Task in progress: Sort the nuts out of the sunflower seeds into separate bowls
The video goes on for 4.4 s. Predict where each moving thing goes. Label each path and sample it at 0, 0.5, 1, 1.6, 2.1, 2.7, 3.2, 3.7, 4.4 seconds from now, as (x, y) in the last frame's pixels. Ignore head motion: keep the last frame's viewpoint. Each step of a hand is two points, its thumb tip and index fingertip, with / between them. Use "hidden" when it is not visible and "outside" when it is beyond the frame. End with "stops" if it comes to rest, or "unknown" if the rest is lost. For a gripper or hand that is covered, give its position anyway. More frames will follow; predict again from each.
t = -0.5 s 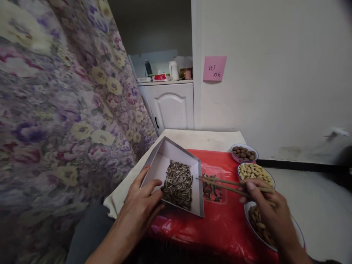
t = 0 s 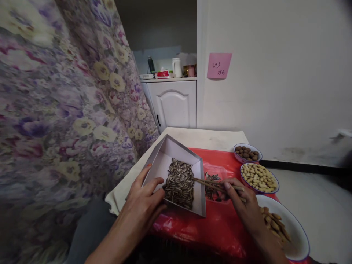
pair of wooden chopsticks: (221, 188) (233, 185) (236, 194) (228, 191) (222, 198) (222, 196) (233, 192) (222, 197) (233, 191)
right hand: (227, 184)/(221, 187) (245, 183)/(239, 181) (249, 188)/(241, 191) (236, 188)/(230, 189) (229, 191)/(229, 210) (228, 192)/(221, 194) (244, 190)/(238, 190) (231, 193)/(222, 192) (244, 190)/(237, 187)

